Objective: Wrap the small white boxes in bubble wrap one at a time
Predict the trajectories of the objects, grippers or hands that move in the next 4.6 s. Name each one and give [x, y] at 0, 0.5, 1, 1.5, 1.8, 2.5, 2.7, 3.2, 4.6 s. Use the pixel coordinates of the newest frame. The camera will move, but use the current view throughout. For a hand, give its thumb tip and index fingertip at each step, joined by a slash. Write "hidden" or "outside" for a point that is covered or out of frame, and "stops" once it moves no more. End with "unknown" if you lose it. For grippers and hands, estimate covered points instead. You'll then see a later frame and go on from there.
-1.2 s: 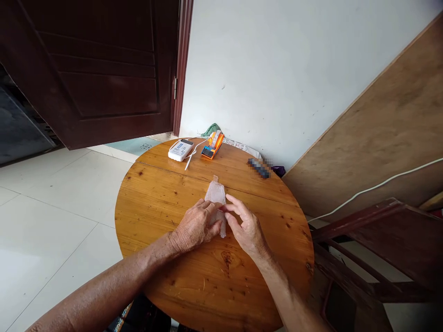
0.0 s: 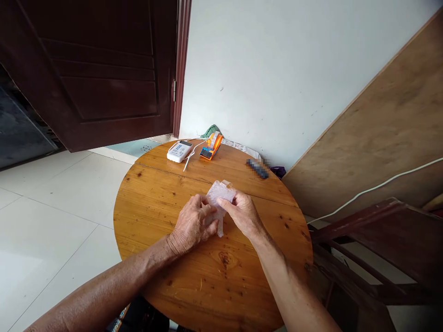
pinkish bubble wrap sheet: [219, 199] [218, 224] [215, 229] [211, 213] stops
left hand: [215, 221]/[216, 213] [217, 222]/[214, 214] [204, 227]/[214, 216] [213, 217]/[211, 204] [210, 212]/[204, 189] [213, 214]/[206, 187] [214, 214]/[208, 187] [212, 211]/[208, 188] [207, 207]/[207, 192]
right hand: [219, 199]/[218, 199] [222, 222]/[217, 225] [223, 230]/[212, 222] [212, 205]/[213, 209] [216, 199]/[213, 205] [215, 200]/[213, 206] [212, 197]/[210, 203] [215, 197]/[213, 206] [214, 198]/[211, 202]

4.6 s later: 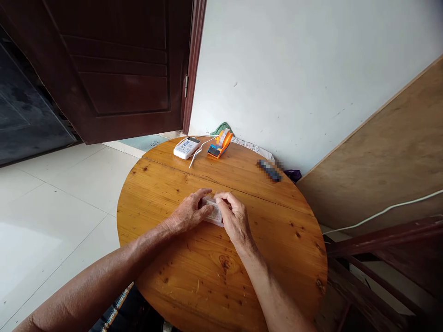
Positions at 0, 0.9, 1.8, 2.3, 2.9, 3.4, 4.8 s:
left hand: [210, 206]/[211, 192] [216, 215]/[215, 205] [215, 214]/[214, 202] [213, 214]/[213, 205] [216, 214]/[213, 205] [209, 214]/[213, 205] [197, 196]/[197, 193]
right hand: [218, 198]/[214, 202] [221, 194]/[217, 200] [221, 206]/[214, 208] [223, 211]/[212, 208] [225, 210]/[215, 208] [225, 208]/[216, 207] [235, 203]/[229, 202]

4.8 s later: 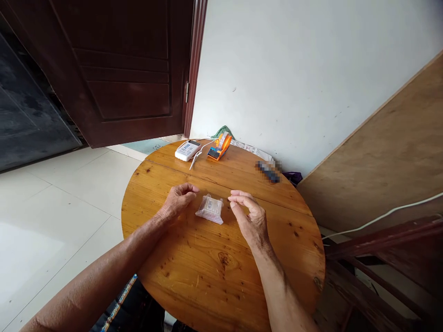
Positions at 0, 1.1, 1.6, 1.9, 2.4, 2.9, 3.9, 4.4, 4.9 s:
pinkish bubble wrap sheet: [210, 209] [217, 213] [222, 214] [218, 213] [222, 204] [224, 205] [228, 208] [223, 207] [215, 222]
left hand: [197, 195]/[198, 193] [216, 218]/[215, 193] [218, 219]/[222, 199] [209, 215]/[217, 198] [216, 209]/[212, 194] [216, 215]/[212, 202] [204, 208]/[207, 204] [201, 200]/[207, 188] [198, 220]/[192, 217]
right hand: [233, 202]/[228, 201] [226, 189]/[224, 191] [239, 164]/[238, 168] [239, 181]/[243, 180] [239, 201]/[236, 206] [238, 201]/[236, 207] [242, 205]/[240, 202] [235, 203]/[231, 191] [214, 278]/[214, 289]

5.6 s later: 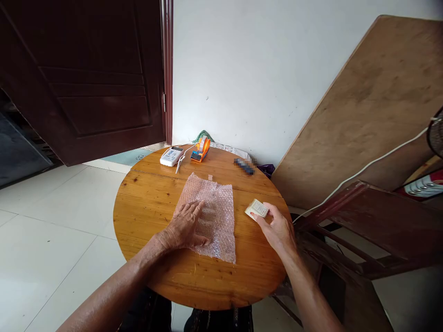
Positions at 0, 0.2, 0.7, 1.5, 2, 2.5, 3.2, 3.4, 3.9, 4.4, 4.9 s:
pinkish bubble wrap sheet: [208, 218] [208, 218] [208, 218] [208, 218] [208, 218] [208, 218] [201, 203] [202, 199] [204, 199] stops
small white box: [257, 210] [258, 210] [258, 210] [258, 209] [210, 204] [204, 210] [204, 209] [204, 209] [206, 209] stops
left hand: [207, 244]/[206, 203] [207, 244]/[206, 204] [207, 214]/[205, 196] [191, 199]/[195, 195] [190, 199]/[194, 195] [188, 199]/[194, 195] [193, 244]/[199, 221] [196, 221]/[196, 220] [200, 206]/[200, 207] [199, 211]/[199, 209] [200, 210]/[204, 203]
right hand: [255, 213]/[258, 203] [263, 213]/[270, 200] [215, 203]/[212, 193] [252, 207]/[256, 194] [212, 210]/[210, 193] [208, 217]/[205, 200] [213, 206]/[211, 195] [219, 218]/[211, 195] [214, 206]/[217, 214] [214, 207]/[218, 214] [218, 207]/[210, 207]

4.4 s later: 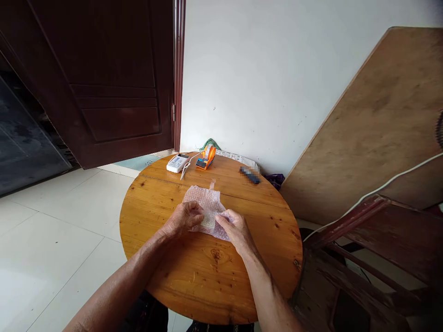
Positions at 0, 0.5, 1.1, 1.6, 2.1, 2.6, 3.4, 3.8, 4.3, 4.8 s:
pinkish bubble wrap sheet: [206, 211] [205, 209] [205, 207] [206, 208] [215, 207] [218, 211] [210, 204] [208, 201] [210, 207] [210, 210]
left hand: [201, 218]/[201, 216] [202, 217]/[206, 210] [179, 214]/[180, 206] [182, 219]/[184, 217] [203, 224]/[206, 227] [205, 221]/[206, 222] [211, 224]/[214, 222] [206, 220]/[207, 215] [205, 224]/[210, 216] [205, 225]/[212, 210]
right hand: [216, 214]/[220, 222] [219, 215]/[211, 214] [201, 228]/[198, 222] [204, 224]/[197, 221] [219, 226]/[209, 211] [223, 219]/[234, 209] [213, 209]/[216, 201] [211, 228]/[210, 205] [221, 200]/[203, 191] [216, 197]/[212, 201]

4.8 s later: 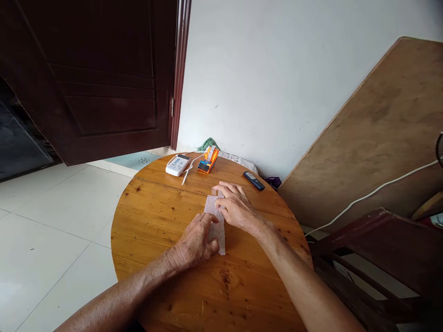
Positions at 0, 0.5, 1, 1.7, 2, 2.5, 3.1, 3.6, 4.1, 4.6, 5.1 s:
pinkish bubble wrap sheet: [216, 222] [216, 219] [216, 213] [214, 240] [213, 245] [215, 233] [217, 228] stops
left hand: [211, 241]/[219, 223] [213, 240]/[223, 227] [213, 237]/[217, 234] [206, 234]/[210, 218] [206, 246]/[217, 226] [212, 217]/[206, 228] [207, 226]/[212, 220] [214, 233]/[216, 217] [213, 228]/[213, 217] stops
right hand: [222, 207]/[218, 212] [223, 204]/[223, 201] [216, 201]/[219, 201] [225, 249]/[215, 246] [225, 255]/[211, 247] [218, 220]/[216, 210] [221, 214]/[219, 203] [217, 208]/[216, 210] [219, 210]/[217, 213] [225, 226]/[214, 223] [225, 230]/[214, 229]

